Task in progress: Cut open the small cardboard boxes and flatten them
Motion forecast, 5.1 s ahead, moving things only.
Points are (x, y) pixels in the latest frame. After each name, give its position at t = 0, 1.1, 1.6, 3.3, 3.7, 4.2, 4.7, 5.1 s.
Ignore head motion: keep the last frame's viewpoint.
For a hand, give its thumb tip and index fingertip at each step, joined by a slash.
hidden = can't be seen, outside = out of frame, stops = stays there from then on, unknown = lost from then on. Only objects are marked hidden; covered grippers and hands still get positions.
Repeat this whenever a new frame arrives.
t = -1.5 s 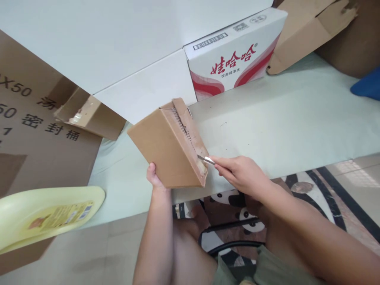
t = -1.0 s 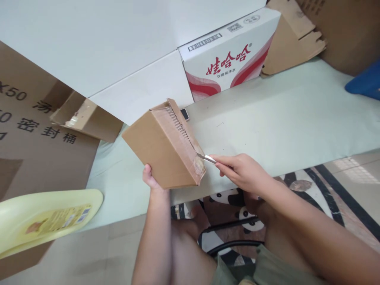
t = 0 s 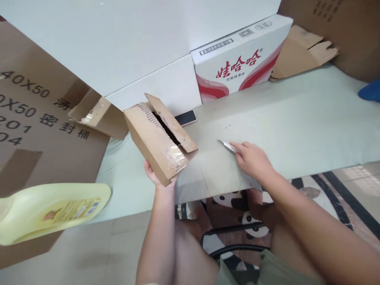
small brown cardboard box with torn taped seam: hidden (191, 136) (195, 140) (188, 160) (189, 154) (278, 107) (356, 8) (300, 11)
white utility knife: (232, 148) hidden (232, 161) stops
right hand: (236, 152)/(229, 145) (218, 159)/(218, 140) (222, 161)/(223, 135) (235, 143)/(233, 142) (223, 152)/(222, 152) (282, 152)/(284, 164) (337, 69)/(345, 52) (221, 117)/(222, 107)

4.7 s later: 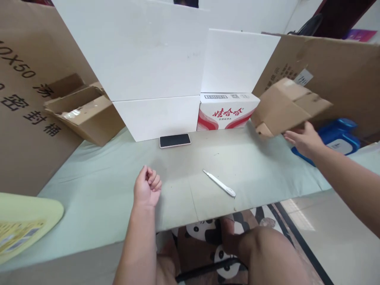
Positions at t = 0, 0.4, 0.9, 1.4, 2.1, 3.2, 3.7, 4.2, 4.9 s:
small brown cardboard box with torn taped seam: (288, 107) (265, 113) stops
small brown cardboard box with exposed corrugated patch: (86, 113) (86, 113) (86, 113) (92, 129) (171, 210) (194, 191) (176, 169) (178, 168) (200, 165)
left hand: (149, 165)/(149, 175) (135, 166)/(136, 184) (121, 191)/(117, 181) (105, 196)/(104, 185) (98, 190)/(125, 179) (162, 182)/(166, 179) (143, 178)/(145, 177) (147, 183)/(163, 180) (180, 181)/(188, 177)
right hand: (285, 133)/(288, 126) (217, 146)/(218, 139) (89, 155)/(79, 150) (69, 135)/(77, 137) (202, 220)/(192, 220) (230, 189)/(216, 181) (213, 193)/(198, 179) (209, 204)/(199, 181) (227, 203)/(224, 183)

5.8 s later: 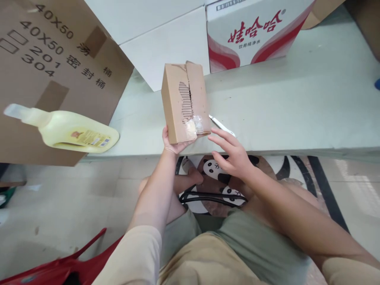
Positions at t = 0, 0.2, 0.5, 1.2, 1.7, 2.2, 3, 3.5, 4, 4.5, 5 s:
small brown cardboard box with exposed corrugated patch: (185, 103) (186, 100) (187, 103) (186, 102) (167, 126) (166, 131) (166, 132) (157, 138) (153, 109) (165, 104) (175, 100)
white utility knife: (222, 126) (222, 126) (222, 126) (222, 126) (222, 126) (222, 126) (222, 126) (222, 126) (222, 126) (212, 118) (206, 124)
left hand: (165, 123)/(185, 118) (166, 123)/(185, 117) (167, 123)/(185, 118) (166, 123)/(184, 119) (145, 151)/(166, 142) (144, 156)/(165, 146) (145, 158)/(167, 149) (135, 164)/(158, 154) (138, 134)/(158, 128) unknown
right hand: (215, 151)/(206, 140) (183, 210)/(183, 209) (187, 262)/(188, 257) (197, 261)/(196, 257) (192, 236)/(199, 243) (196, 270)/(193, 251) (186, 232)/(196, 236) (188, 226)/(191, 217) (190, 172)/(191, 174) (212, 119)/(212, 121) (207, 125)/(202, 129)

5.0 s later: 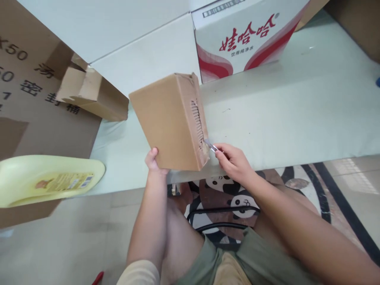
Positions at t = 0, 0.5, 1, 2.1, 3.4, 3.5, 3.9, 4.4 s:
small brown cardboard box with exposed corrugated patch: (171, 122) (176, 125) (176, 127) (179, 119) (174, 135) (174, 135) (180, 128) (194, 129)
white utility knife: (214, 149) (219, 149) (217, 151) (227, 145) (235, 159) stops
left hand: (153, 146)/(160, 138) (160, 146)/(164, 137) (157, 145)/(163, 137) (167, 139)/(184, 137) (149, 161)/(155, 157) (149, 161)/(155, 157) (156, 157)/(161, 145) (165, 158)/(162, 154)
right hand: (216, 150)/(210, 154) (221, 152)/(215, 155) (219, 154)/(212, 155) (232, 144)/(226, 139) (207, 165)/(201, 150) (208, 165)/(201, 150) (212, 154)/(207, 141) (208, 161)/(212, 151)

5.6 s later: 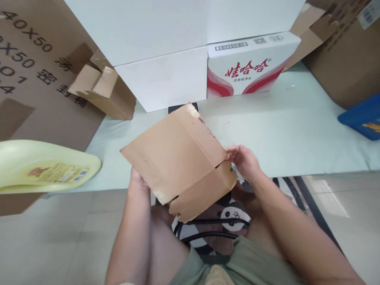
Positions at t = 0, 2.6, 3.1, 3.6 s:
small brown cardboard box with exposed corrugated patch: (181, 162) (306, 61) stops

